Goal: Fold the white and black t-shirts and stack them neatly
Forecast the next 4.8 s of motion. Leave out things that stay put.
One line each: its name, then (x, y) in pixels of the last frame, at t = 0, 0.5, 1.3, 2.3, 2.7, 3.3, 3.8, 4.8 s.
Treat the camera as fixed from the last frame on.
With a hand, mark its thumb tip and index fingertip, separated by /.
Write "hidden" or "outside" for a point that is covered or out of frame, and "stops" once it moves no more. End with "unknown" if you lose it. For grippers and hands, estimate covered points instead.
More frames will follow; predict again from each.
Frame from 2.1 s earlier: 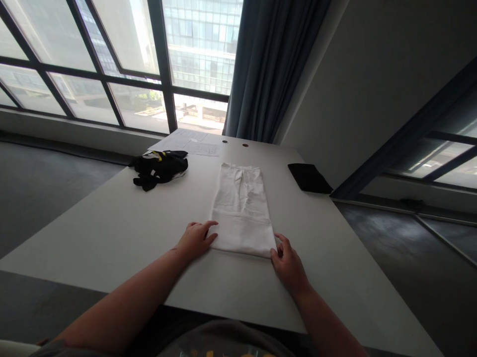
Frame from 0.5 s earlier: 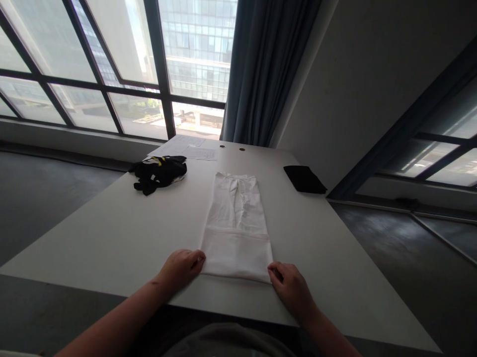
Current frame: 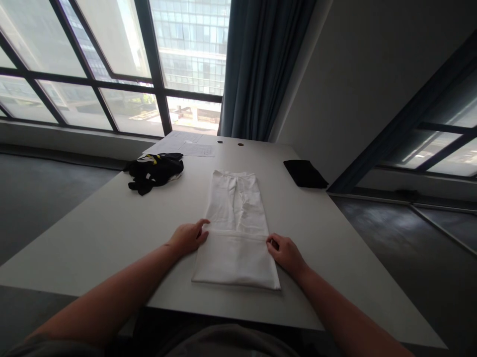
white t-shirt: (236, 231) (236, 233) (237, 232) (237, 236) (236, 239) (237, 238) (236, 242) (237, 237)
left hand: (206, 233)/(208, 225) (215, 195)/(214, 187) (218, 176)/(217, 168) (207, 203)/(213, 205) (232, 203)/(235, 190) (231, 208)/(231, 208) (238, 207)/(239, 196) (214, 215)/(218, 209)
right hand: (269, 244)/(266, 246) (258, 201)/(258, 196) (255, 179)/(252, 174) (269, 208)/(262, 205) (252, 216)/(242, 206) (267, 217)/(263, 218) (243, 205)/(245, 194) (267, 213)/(264, 208)

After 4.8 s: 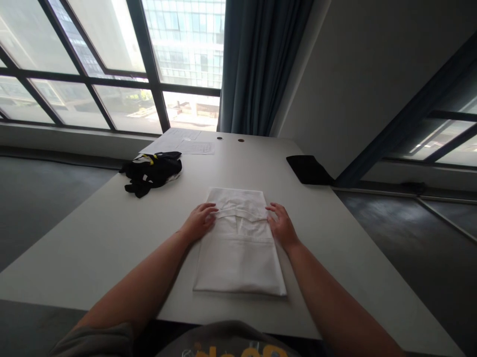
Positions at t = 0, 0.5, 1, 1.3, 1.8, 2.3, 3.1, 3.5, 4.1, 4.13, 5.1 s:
white t-shirt: (238, 241) (238, 238) (239, 237) (239, 243) (241, 234) (241, 230) (243, 231) (245, 230) (241, 227) (241, 227) (239, 220)
left hand: (214, 217)/(218, 211) (218, 290)/(227, 274) (200, 269)/(214, 261) (205, 275)/(216, 271) (213, 204)/(210, 213) (216, 205)/(219, 200) (216, 203)/(216, 204) (229, 210)/(231, 207) (234, 216)/(230, 203) (233, 215)/(229, 203) (217, 202)/(211, 194)
right hand: (270, 215)/(267, 209) (262, 289)/(249, 274) (271, 274)/(264, 267) (276, 286)/(262, 276) (267, 217)/(268, 225) (270, 215)/(271, 219) (271, 212)/(273, 218) (268, 214)/(267, 203) (249, 219)/(255, 208) (249, 219)/(255, 207) (256, 207)/(264, 199)

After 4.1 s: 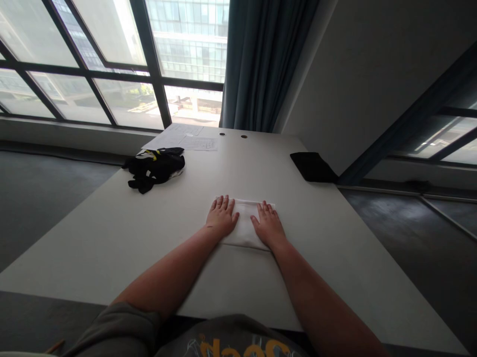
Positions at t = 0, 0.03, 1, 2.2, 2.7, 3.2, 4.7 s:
left hand: (238, 213)/(234, 200) (237, 212)/(232, 199) (221, 199)/(214, 191) (244, 214)/(245, 203) (249, 209)/(250, 200) (246, 205)/(244, 196) (227, 198)/(230, 196)
right hand: (253, 216)/(258, 205) (253, 216)/(259, 204) (260, 204)/(267, 196) (260, 205)/(255, 198) (265, 206)/(259, 197) (263, 206)/(258, 198) (258, 205)/(255, 198)

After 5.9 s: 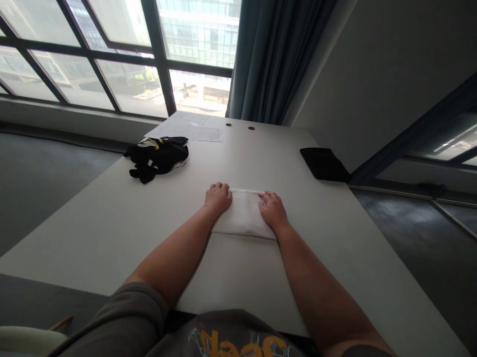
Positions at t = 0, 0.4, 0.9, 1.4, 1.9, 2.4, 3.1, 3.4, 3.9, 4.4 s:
left hand: (230, 192)/(228, 189) (230, 192)/(228, 189) (230, 192)/(228, 189) (230, 192)/(229, 189) (229, 192)/(229, 180) (230, 192)/(226, 176) (230, 192)/(229, 189) (230, 192)/(228, 189) (229, 193)/(227, 190) (230, 188)/(225, 193)

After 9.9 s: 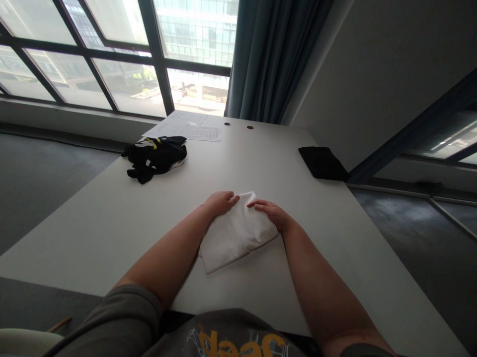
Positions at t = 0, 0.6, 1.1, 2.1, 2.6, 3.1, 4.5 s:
white t-shirt: (238, 232) (238, 232) (243, 233) (318, 147) hidden hidden (333, 157)
left hand: (239, 197)/(234, 204) (239, 197)/(234, 203) (241, 202)/(239, 204) (241, 201)/(242, 204) (240, 201)/(242, 204) (241, 199)/(241, 203) (216, 204)/(219, 205)
right hand: (254, 207)/(250, 206) (254, 209)/(247, 205) (263, 211)/(255, 203) (322, 121)/(316, 123) unknown

